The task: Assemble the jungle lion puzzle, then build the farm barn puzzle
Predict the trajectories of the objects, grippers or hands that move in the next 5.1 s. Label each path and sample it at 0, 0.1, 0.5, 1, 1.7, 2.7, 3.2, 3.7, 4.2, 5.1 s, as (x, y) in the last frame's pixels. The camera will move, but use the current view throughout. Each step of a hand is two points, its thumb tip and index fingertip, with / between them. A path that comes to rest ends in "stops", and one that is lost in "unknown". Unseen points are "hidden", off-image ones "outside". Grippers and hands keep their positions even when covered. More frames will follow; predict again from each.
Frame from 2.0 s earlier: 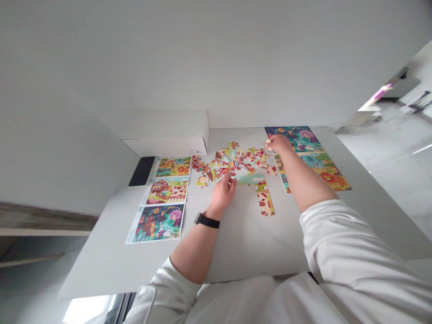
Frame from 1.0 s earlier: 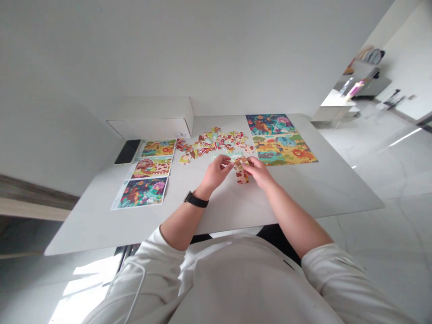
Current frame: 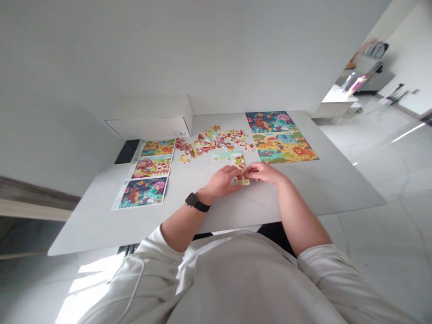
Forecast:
fence corner puzzle piece: (244, 179) (244, 183) (245, 189) stops
left hand: (240, 186)/(243, 180) (240, 189)/(244, 183) (242, 193)/(246, 187) (244, 189)/(247, 186) (242, 187)/(246, 182) (217, 168)/(218, 159) (220, 169)/(220, 160) (219, 160)/(220, 161) (231, 171)/(223, 179) (205, 155)/(205, 154)
right hand: (244, 176)/(246, 175) (245, 170)/(248, 172) (249, 164)/(250, 166) (247, 166)/(248, 167) (247, 167)/(247, 167) (240, 177)/(235, 168) (241, 176)/(237, 169) (252, 160)/(251, 157) (252, 163)/(256, 165) (251, 158)/(249, 158)

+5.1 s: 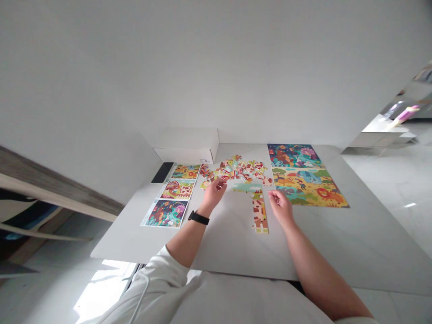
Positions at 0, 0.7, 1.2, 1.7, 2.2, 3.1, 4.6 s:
brown and green fence puzzle piece: hidden (216, 168) (217, 169) (252, 205) (251, 216) (250, 227) (250, 228)
left hand: (225, 185)/(225, 184) (216, 175)/(217, 171) (219, 171)/(216, 169) (251, 206)/(244, 199) (250, 219)/(251, 211) (247, 231)/(253, 226) (249, 230)/(253, 228)
right hand: (270, 195)/(268, 194) (270, 193)/(268, 194) (270, 193)/(268, 192) (258, 204)/(256, 199) (253, 210)/(255, 208) (262, 199)/(262, 202) (258, 204)/(259, 206)

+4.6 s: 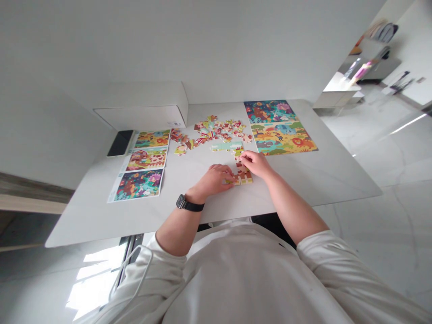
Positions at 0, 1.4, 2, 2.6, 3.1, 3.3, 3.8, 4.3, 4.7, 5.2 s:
brown and green fence puzzle piece: (234, 181) (205, 180) (208, 183) stops
brown fence edge puzzle piece: hidden hidden hidden hidden (218, 126) (218, 124) (230, 134) (236, 149) (227, 153) (229, 158)
left hand: (233, 185)/(236, 183) (205, 185)/(209, 174) (207, 151)/(207, 153) (200, 141)/(207, 149) (198, 142)/(208, 149) (197, 141)/(207, 149) (205, 145)/(206, 147) (226, 157)/(222, 147) (226, 162)/(223, 154) (226, 165)/(228, 157)
right hand: (239, 159)/(239, 162) (238, 167)/(235, 167) (242, 160)/(239, 161) (234, 138)/(233, 136) (216, 129)/(218, 126) (217, 128)/(219, 124) (230, 133)/(232, 132) (237, 149)/(243, 148) (231, 156)/(236, 154) (231, 154)/(234, 154)

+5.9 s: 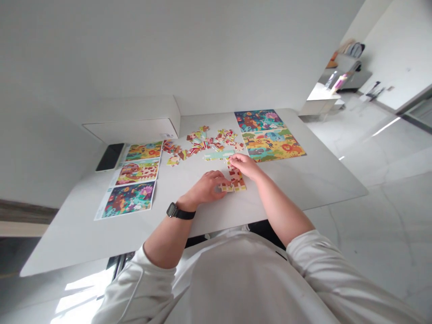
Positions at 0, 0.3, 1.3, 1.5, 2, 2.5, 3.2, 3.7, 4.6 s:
brown and green fence puzzle piece: (201, 193) (201, 193) (201, 193) (201, 193) (201, 190) (213, 190) (213, 191) stops
left hand: (224, 192)/(230, 185) (225, 195)/(230, 188) (218, 180)/(221, 176) (208, 182)/(207, 178) (202, 196)/(203, 186) (214, 195)/(216, 186) (215, 193)/(218, 186) (218, 194)/(221, 190) (219, 193)/(226, 190)
right hand: (227, 160)/(229, 163) (227, 163)/(228, 165) (226, 165)/(227, 166) (225, 166)/(227, 166) (225, 168)/(227, 167) stops

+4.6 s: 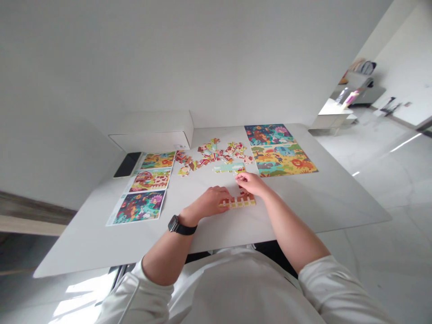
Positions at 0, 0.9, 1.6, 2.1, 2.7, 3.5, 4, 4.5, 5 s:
left hand: (227, 207)/(234, 204) (216, 180)/(218, 173) (205, 171)/(207, 167) (213, 178)/(216, 179) (216, 179)/(218, 183) (194, 171)/(191, 165) (186, 176)/(182, 171) (188, 180)/(186, 168) (200, 175)/(201, 172)
right hand: (236, 182)/(235, 182) (243, 178)/(239, 177) (242, 176)/(238, 175) (241, 175)/(239, 175) (240, 174)/(238, 174) (242, 171)/(240, 172) (242, 172)/(239, 173) stops

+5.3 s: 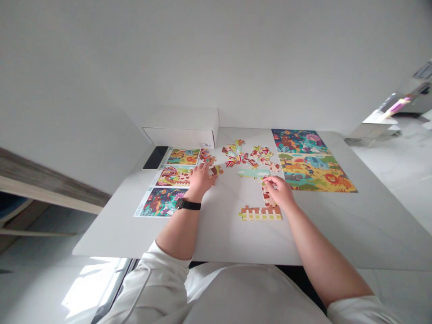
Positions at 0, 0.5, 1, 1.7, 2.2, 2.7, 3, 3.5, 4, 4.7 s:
dark red and green puzzle piece: (217, 170) (219, 170) (222, 167) (253, 184) (246, 201) (232, 216) (232, 215) (233, 216) (239, 216) (241, 215)
left hand: (215, 176)/(213, 168) (218, 175)/(215, 166) (224, 165)/(217, 167) (252, 183)/(243, 183) (245, 204)/(249, 195) (232, 218)/(237, 212) (232, 219)/(237, 213) (234, 219)/(239, 215) (242, 218)/(245, 219) (239, 194)/(239, 192)
right hand: (266, 182)/(263, 183) (266, 182)/(262, 183) (266, 183)/(262, 183) (259, 184)/(260, 185) (250, 195)/(251, 194) (253, 195)/(251, 195) (253, 196)/(250, 195) (261, 189)/(256, 188) (265, 192)/(264, 190) (267, 191)/(266, 190)

